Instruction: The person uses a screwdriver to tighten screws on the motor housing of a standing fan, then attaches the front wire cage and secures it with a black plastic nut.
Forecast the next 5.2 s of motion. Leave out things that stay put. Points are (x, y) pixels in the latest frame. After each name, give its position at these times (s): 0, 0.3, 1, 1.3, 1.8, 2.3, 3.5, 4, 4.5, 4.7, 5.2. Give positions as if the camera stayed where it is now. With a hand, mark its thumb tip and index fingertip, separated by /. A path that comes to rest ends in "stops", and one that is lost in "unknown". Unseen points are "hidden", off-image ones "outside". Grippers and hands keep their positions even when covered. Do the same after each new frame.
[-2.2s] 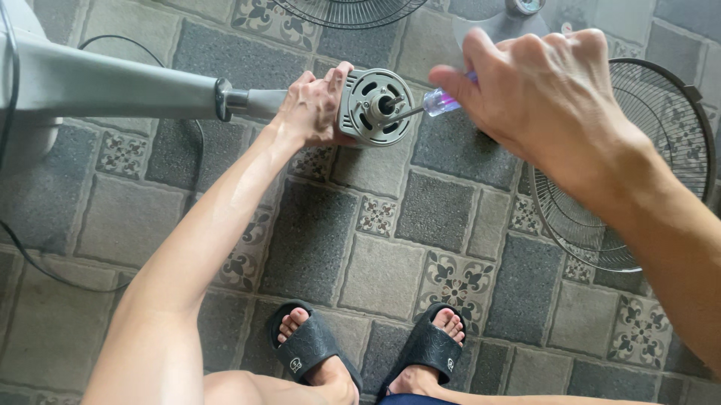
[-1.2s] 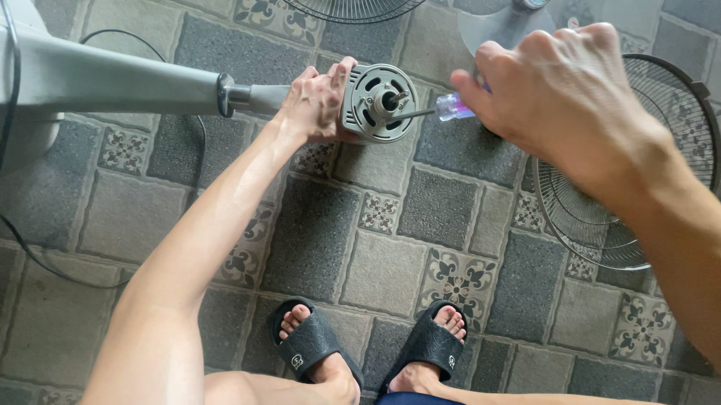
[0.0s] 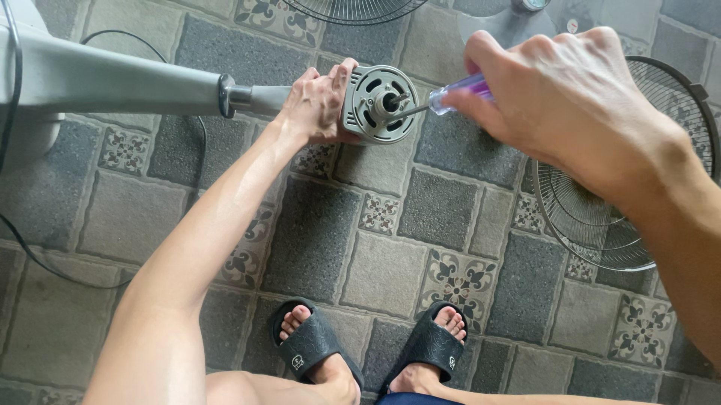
purple-handled screwdriver: (442, 100) (443, 103) (448, 103) (446, 104) (446, 103) (448, 105) (443, 98) (444, 99) (441, 97) (444, 95) (505, 54)
right hand: (457, 106)/(498, 79) (462, 114)/(504, 93) (457, 99)/(497, 79) (465, 110)/(498, 85) (463, 116)/(495, 86) (457, 119)/(482, 89) (456, 113)/(469, 86) (453, 106)/(474, 83) (453, 98)/(475, 80) (451, 95)/(474, 75) (510, 66)/(525, 35)

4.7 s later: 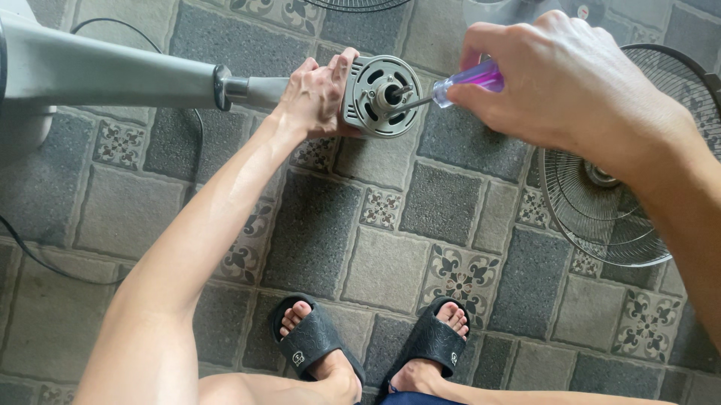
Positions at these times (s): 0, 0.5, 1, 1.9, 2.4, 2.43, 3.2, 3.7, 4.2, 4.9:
purple-handled screwdriver: (446, 92) (510, 50) (467, 63) (456, 54) (454, 52) (455, 52) (455, 50) (463, 47) (441, 77) (442, 76)
right hand: (454, 93)/(477, 71) (515, 62)/(531, 30) (482, 73)/(494, 40) (473, 63)/(476, 25) (471, 65)/(481, 28) (471, 64)/(481, 27) (470, 56)/(479, 28) (487, 60)/(491, 25) (458, 88)/(461, 57) (458, 88)/(460, 55)

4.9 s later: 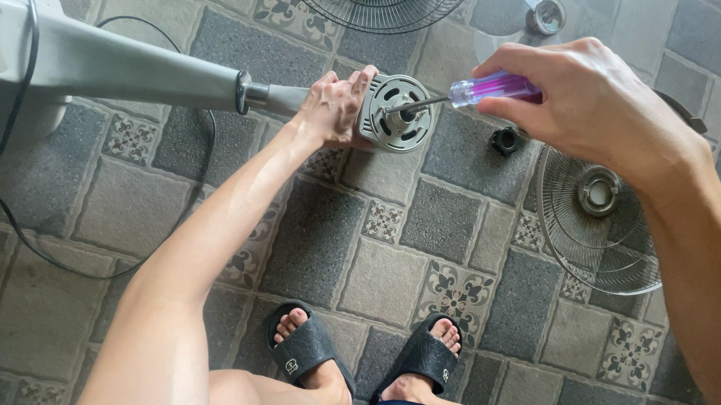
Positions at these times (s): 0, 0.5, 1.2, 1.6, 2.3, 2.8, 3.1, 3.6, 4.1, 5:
purple-handled screwdriver: (463, 93) (465, 91) (459, 92) (457, 95) (463, 98) (449, 98) (469, 93) (557, 86) (527, 105) (537, 106)
right hand: (478, 105)/(481, 75) (482, 104)/(482, 72) (481, 107)/(479, 73) (482, 110)/(475, 78) (473, 109)/(465, 79) (468, 102)/(467, 74) (470, 102)/(462, 70) (547, 100)/(548, 62) (514, 122)/(513, 87) (497, 120)/(492, 91)

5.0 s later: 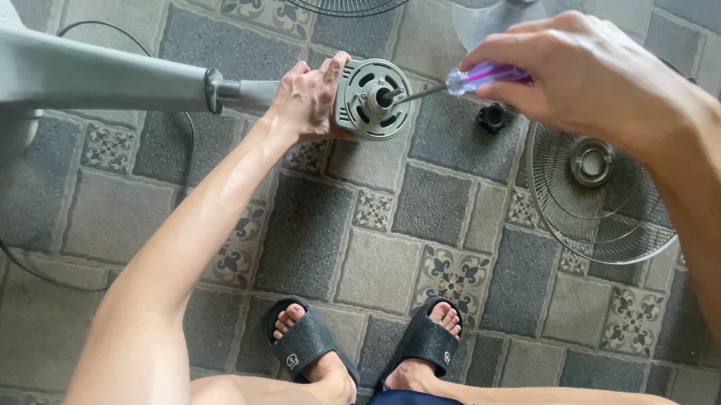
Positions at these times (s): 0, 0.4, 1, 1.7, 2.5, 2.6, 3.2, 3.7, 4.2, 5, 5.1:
purple-handled screwdriver: (460, 81) (454, 80) (589, 98) (470, 173) (460, 177) stops
wire fan guard with black slotted hub: (346, 6) (346, 6) (346, 6) (346, 6) (346, 6) (346, 6) outside hidden hidden (548, 138) (532, 134)
left hand: (314, 96)/(341, 54) (312, 99)/(340, 53) (316, 109)/(340, 52) (330, 106)/(314, 51) (283, 4)/(279, 25) (283, 6)/(283, 22) outside outside (217, 9)/outside (211, 93)/(220, 65) (210, 97)/(219, 70)
right hand: (474, 98)/(467, 68) (472, 98)/(468, 69) (516, 107)/(498, 72) (452, 196)/(457, 190) (405, 38)/(402, 47) (389, 17)/(386, 31) (391, 3)/outside (534, 49)/(520, 21) (560, 117)/(541, 93) (470, 128)/(455, 121) (468, 129)/(452, 122)

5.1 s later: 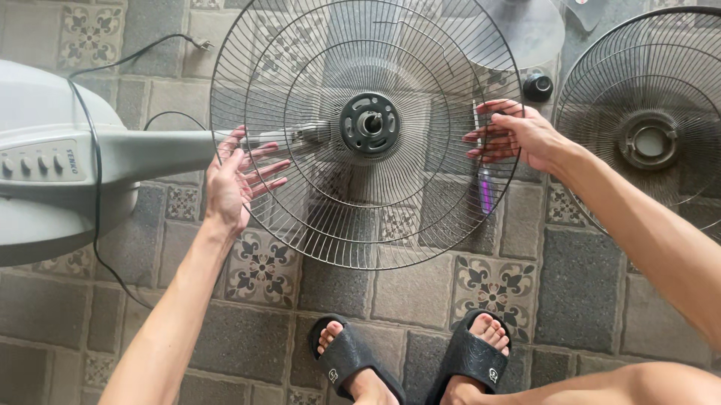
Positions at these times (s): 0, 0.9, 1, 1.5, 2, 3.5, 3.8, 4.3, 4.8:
wire fan guard with black slotted hub: (370, 124) (369, 138) (369, 137) (367, 138) (366, 130) stops
left hand: (234, 147)/(243, 125) (246, 164)/(260, 159) (245, 164)/(260, 159) (247, 163)/(260, 159) (229, 131)/(244, 129) (239, 165)/(244, 166) (243, 158)/(243, 163) (235, 130)/(250, 132) (253, 175)/(252, 178)
right hand: (498, 113)/(480, 110) (489, 105)/(475, 108) (488, 106)/(475, 109) (492, 106)/(485, 102) (496, 123)/(487, 111) (487, 96)/(475, 89) (490, 104)/(485, 93) (497, 141)/(488, 133) (488, 99)/(476, 92)

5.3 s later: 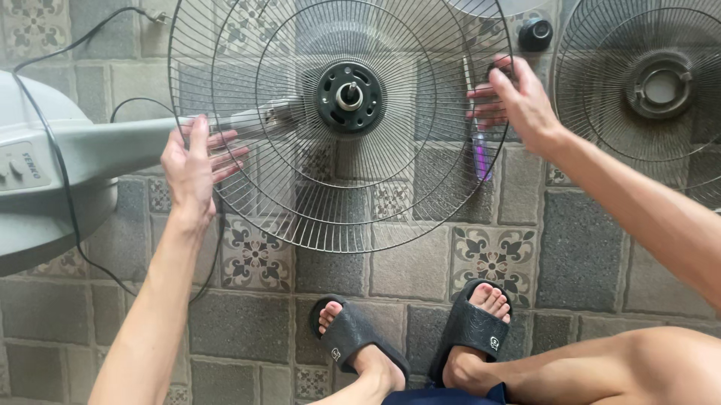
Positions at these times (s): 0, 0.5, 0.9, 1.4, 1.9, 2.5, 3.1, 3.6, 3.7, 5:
left hand: (197, 120)/(207, 123) (198, 131)/(221, 126) (192, 118)/(214, 119) (183, 84)/(204, 85) (217, 158)/(228, 154) (195, 128)/(218, 125) (189, 121)/(215, 118) (173, 69)/(191, 68) (175, 68)/(191, 67) (219, 156)/(249, 149)
right hand: (494, 70)/(489, 58) (490, 75)/(481, 75) (485, 91)/(482, 81) (479, 141)/(470, 123) (494, 62)/(478, 48) (495, 75)/(488, 63) (496, 68)/(486, 62) (494, 103)/(484, 96) (493, 108)/(484, 100) (497, 37)/(490, 47)

